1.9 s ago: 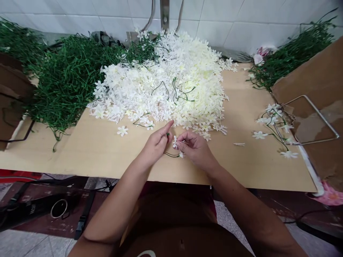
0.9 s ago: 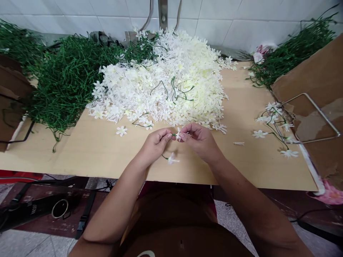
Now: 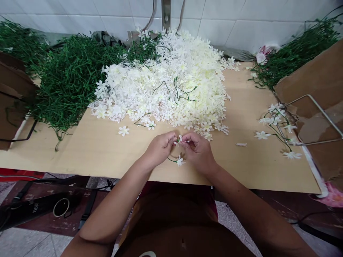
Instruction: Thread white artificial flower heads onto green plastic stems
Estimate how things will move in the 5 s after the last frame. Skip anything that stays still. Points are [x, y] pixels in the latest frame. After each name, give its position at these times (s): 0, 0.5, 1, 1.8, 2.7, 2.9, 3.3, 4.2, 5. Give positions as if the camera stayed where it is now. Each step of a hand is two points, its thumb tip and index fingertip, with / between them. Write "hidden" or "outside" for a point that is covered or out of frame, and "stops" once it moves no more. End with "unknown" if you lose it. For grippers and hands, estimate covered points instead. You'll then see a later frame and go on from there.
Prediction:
forked green plastic stem: [138, 121] [138, 121] [138, 121] [138, 121] [138, 121] [138, 121] [138, 121] [145, 117] [165, 133]
left hand: [176, 138]/[173, 146] [175, 141]/[174, 147] [178, 134]/[171, 145] [183, 137]/[173, 149] [183, 140]/[177, 151] [184, 137]/[179, 148] [176, 135]/[179, 137] [143, 120]/[145, 115] [163, 121]/[162, 121]
right hand: [180, 141]/[181, 143] [177, 143]/[181, 143] [180, 140]/[182, 139] [180, 141]/[184, 141] [176, 148]/[185, 144] [177, 143]/[187, 141] unknown

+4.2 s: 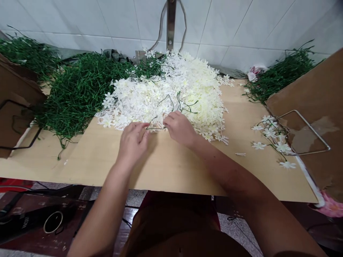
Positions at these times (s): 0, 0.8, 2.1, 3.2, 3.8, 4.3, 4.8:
forked green plastic stem: [150, 126] [168, 142] [159, 153] stops
white flower head: hidden hidden [158, 139] [192, 135] [195, 141] stops
left hand: [150, 130]/[151, 125] [167, 130]/[165, 131] [158, 143]/[158, 144] [195, 130]/[189, 128] [197, 138]/[194, 135] stops
right hand: [168, 124]/[163, 127] [189, 126]/[187, 128] [180, 118]/[181, 120] [200, 138]/[200, 140] [195, 141]/[196, 143] stops

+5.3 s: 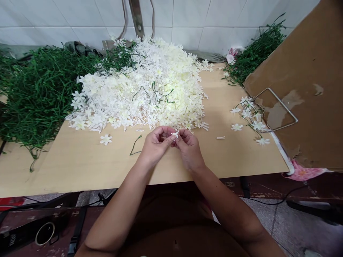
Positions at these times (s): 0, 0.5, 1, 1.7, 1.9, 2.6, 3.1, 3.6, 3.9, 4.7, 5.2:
forked green plastic stem: [133, 148] [133, 148] [146, 150] [150, 156] [151, 154] [155, 155] [158, 148] [156, 152] [156, 158] [154, 160] [153, 160]
white flower head: [176, 134] [175, 136] [169, 138] [161, 144] [159, 147] [164, 147] [173, 143] [171, 143] [171, 141] [166, 142] [163, 145]
left hand: [181, 136]/[175, 133] [177, 135]/[173, 134] [145, 134]/[145, 136] [155, 138]/[159, 127] [153, 139]/[158, 126] [154, 142]/[156, 138] [156, 141]/[158, 142] [152, 139]/[152, 142] [160, 142]/[161, 142] [162, 142]/[161, 148] [166, 144]/[160, 150]
right hand: [172, 133]/[176, 135] [173, 135]/[176, 134] [166, 137]/[171, 140] [157, 144]/[163, 146] [157, 147]/[162, 149] [160, 147]/[166, 148] [172, 142]/[176, 143] [171, 141]/[175, 143] [167, 141]/[173, 143] [163, 144]/[169, 144] [159, 148]/[168, 146]

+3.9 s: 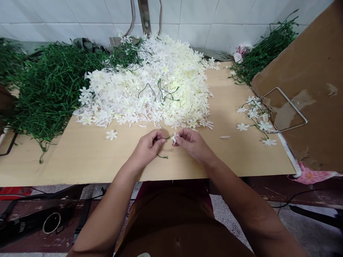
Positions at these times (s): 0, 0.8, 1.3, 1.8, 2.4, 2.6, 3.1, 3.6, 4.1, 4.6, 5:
forked green plastic stem: [159, 155] [156, 157] [155, 156] [154, 158] [156, 156] [156, 154] [151, 154] [152, 157] [153, 157] [140, 150] [143, 149]
white flower head: [175, 138] [169, 139] [167, 142] [166, 142] [165, 141] [165, 141] [166, 139] [167, 142] [166, 142] [153, 136] [153, 136]
left hand: [164, 139]/[164, 140] [166, 139]/[165, 145] [170, 141]/[164, 147] [170, 140]/[163, 148] [169, 137]/[162, 147] [168, 137]/[161, 147] [168, 134]/[162, 145] [170, 136]/[162, 147] [170, 136]/[161, 147] [144, 134]/[146, 129] [139, 126]/[143, 126]
right hand: [172, 138]/[177, 141] [167, 141]/[173, 141] [163, 145]/[171, 143] [163, 146]/[171, 143] [162, 145]/[170, 142] [160, 146]/[169, 142] [166, 141]/[167, 141] [163, 143]/[169, 141] [161, 145]/[169, 142] [168, 127]/[167, 128] [166, 124]/[163, 125]

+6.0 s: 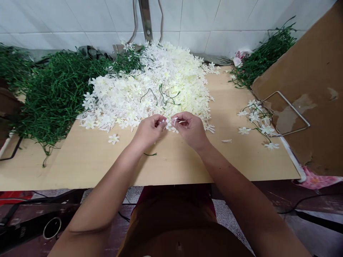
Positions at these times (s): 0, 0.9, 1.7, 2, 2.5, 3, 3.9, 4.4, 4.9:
forked green plastic stem: [147, 154] [147, 154] [147, 154] [147, 154] [147, 154] [147, 144] [149, 143] [149, 149] [151, 151]
white flower head: [155, 140] [155, 140] [155, 140] [155, 140] [155, 136] [156, 134] [166, 137] [170, 151] [168, 154]
white flower head: [168, 124] [168, 125] [168, 123] [166, 122] [166, 127] [184, 131] [164, 130] [166, 131] [162, 134]
left hand: [165, 123]/[166, 123] [168, 123]/[168, 122] [166, 123]/[163, 126] [163, 123]/[161, 126] [165, 126]/[164, 129] [148, 149]/[150, 152] [158, 130]/[157, 128] [162, 132]/[158, 134] [164, 133]/[159, 137]
right hand: [172, 122]/[173, 122] [171, 125]/[171, 127] [168, 116]/[172, 119] [167, 123]/[168, 117] [165, 129]/[170, 128] [182, 132]/[189, 131] [163, 130]/[169, 130] [164, 131]/[170, 130] [157, 136]/[167, 134]

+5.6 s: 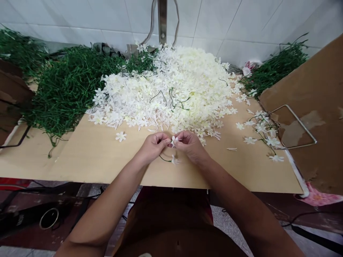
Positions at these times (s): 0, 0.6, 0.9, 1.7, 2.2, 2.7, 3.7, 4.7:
forked green plastic stem: [161, 157] [159, 157] [161, 157] [172, 158] [275, 125] hidden hidden hidden
left hand: [175, 141]/[169, 144] [173, 141]/[169, 145] [174, 141]/[169, 146] [182, 144]/[172, 149] [175, 140]/[173, 140] [175, 147]/[177, 148] [175, 147]/[179, 149] [108, 128]/[111, 126]
right hand: [171, 144]/[177, 142] [169, 144]/[177, 143] [172, 145]/[178, 143] [177, 146]/[181, 144] [270, 129]/[268, 119] [229, 133]/[227, 131] [201, 119]/[195, 118] [169, 109]/[169, 111]

